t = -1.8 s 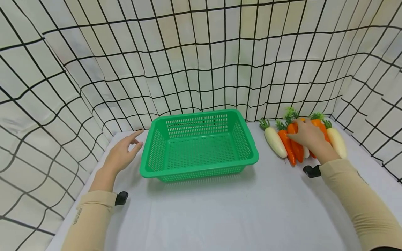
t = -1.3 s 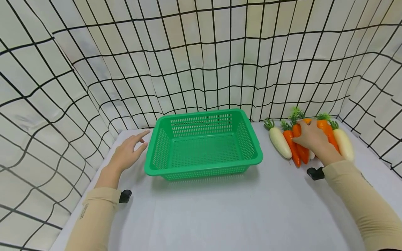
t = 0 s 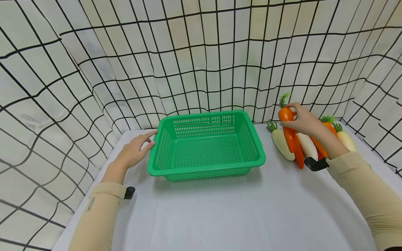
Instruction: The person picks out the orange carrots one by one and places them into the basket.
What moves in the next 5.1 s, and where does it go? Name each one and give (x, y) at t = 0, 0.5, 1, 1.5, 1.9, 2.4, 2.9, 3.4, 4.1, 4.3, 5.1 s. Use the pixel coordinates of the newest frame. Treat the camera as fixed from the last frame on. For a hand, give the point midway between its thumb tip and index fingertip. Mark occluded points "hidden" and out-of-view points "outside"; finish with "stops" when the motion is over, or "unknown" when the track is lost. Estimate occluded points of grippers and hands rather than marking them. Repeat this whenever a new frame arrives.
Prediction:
dark orange carrot: (288, 128) (268, 120) (247, 118) (232, 121) (226, 128) (226, 138) (228, 144) (230, 147) stops
right hand: (274, 114) (256, 105) (234, 105) (219, 109) (213, 117) (211, 129) (214, 136) (215, 139) (217, 137) (218, 134) (231, 120)

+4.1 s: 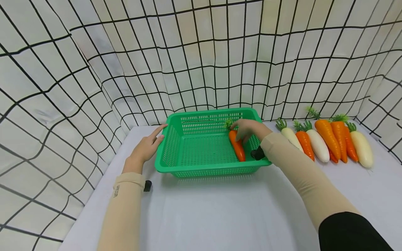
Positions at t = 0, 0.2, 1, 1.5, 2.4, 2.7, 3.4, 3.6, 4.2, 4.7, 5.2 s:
orange carrot with long leaves: (329, 137) (329, 137) (329, 137) (329, 137) (329, 137) (329, 137) (330, 139) (330, 139) (331, 134) (324, 126) (309, 118)
right hand: (225, 134) (226, 132) (239, 117) (269, 115) (311, 120) (316, 121) (314, 126) (315, 125) (315, 119) (308, 110) (291, 105)

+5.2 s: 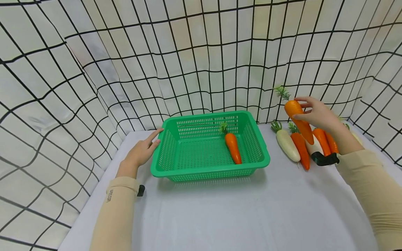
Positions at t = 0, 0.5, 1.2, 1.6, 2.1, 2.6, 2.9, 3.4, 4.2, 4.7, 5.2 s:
orange carrot with long leaves: (300, 120) (284, 118) (258, 115) (245, 114) (234, 118) (226, 124) (222, 130) (218, 138) (220, 146) (223, 149) (222, 149)
right hand: (285, 107) (268, 106) (244, 103) (232, 102) (221, 106) (213, 112) (209, 118) (206, 126) (208, 135) (210, 139) (213, 131)

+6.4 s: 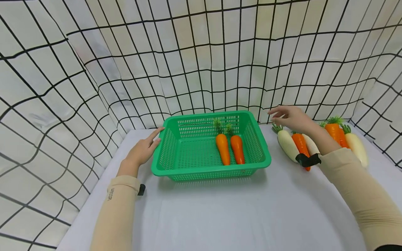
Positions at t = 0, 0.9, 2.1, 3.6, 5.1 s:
orange carrot with short leaves: (334, 139) (334, 139) (335, 142) (326, 126) (266, 113)
right hand: (261, 117) (314, 120) (326, 129) (317, 110) (256, 99)

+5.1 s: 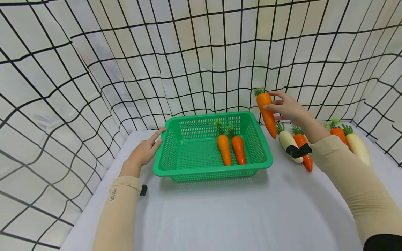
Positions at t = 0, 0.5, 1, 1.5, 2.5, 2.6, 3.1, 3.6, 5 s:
orange carrot with short leaves: (267, 114) (246, 116) (229, 121) (220, 126) (211, 140) (211, 141) (210, 143) (213, 150) (196, 155)
right hand: (257, 99) (235, 103) (218, 109) (209, 114) (199, 127) (200, 128) (199, 132) (200, 140) (208, 126)

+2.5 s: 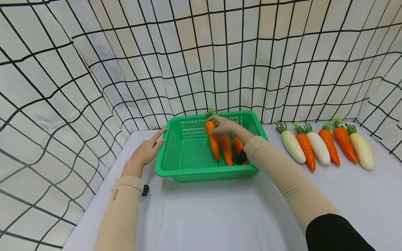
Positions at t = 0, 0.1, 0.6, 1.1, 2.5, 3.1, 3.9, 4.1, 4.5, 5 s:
orange carrot with short leaves: (213, 139) (212, 141) (212, 143) (215, 150) (198, 155) stops
right hand: (200, 127) (201, 128) (201, 131) (202, 140) (209, 126) (229, 120) (274, 122) (284, 127) (293, 136) (294, 139)

